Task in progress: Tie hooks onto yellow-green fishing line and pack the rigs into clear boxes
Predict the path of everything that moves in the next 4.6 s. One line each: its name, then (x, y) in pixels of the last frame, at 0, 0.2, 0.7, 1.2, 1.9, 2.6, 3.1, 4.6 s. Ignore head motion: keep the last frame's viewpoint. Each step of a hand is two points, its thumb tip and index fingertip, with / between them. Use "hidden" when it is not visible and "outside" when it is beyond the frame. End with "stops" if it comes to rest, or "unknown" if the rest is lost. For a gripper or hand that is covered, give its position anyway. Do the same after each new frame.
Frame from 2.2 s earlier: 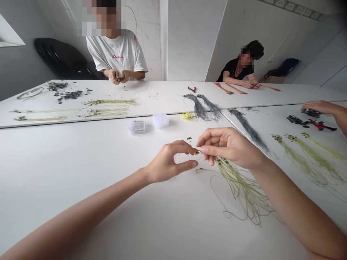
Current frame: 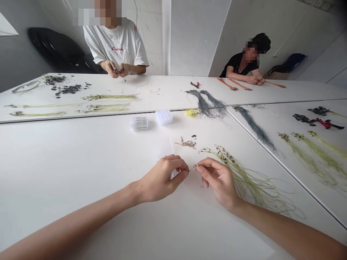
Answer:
yellow-green fishing line rig with hook: (196, 167) (195, 168) (194, 171) (194, 170) (195, 172) (195, 172) (194, 171) (191, 174)
left hand: (187, 172)/(187, 179) (187, 169)/(187, 177) (188, 172)/(188, 180) (193, 181)/(192, 188) (194, 177)/(194, 187) (195, 176)/(195, 185) (194, 174)/(193, 175) (185, 169)/(186, 174)
right hand: (199, 168)/(199, 170) (199, 171)/(197, 173) (199, 173)/(197, 174) (199, 171)/(197, 174) (198, 173)/(197, 175) (199, 173)/(197, 175) (198, 175)/(198, 180) (194, 177)/(193, 180)

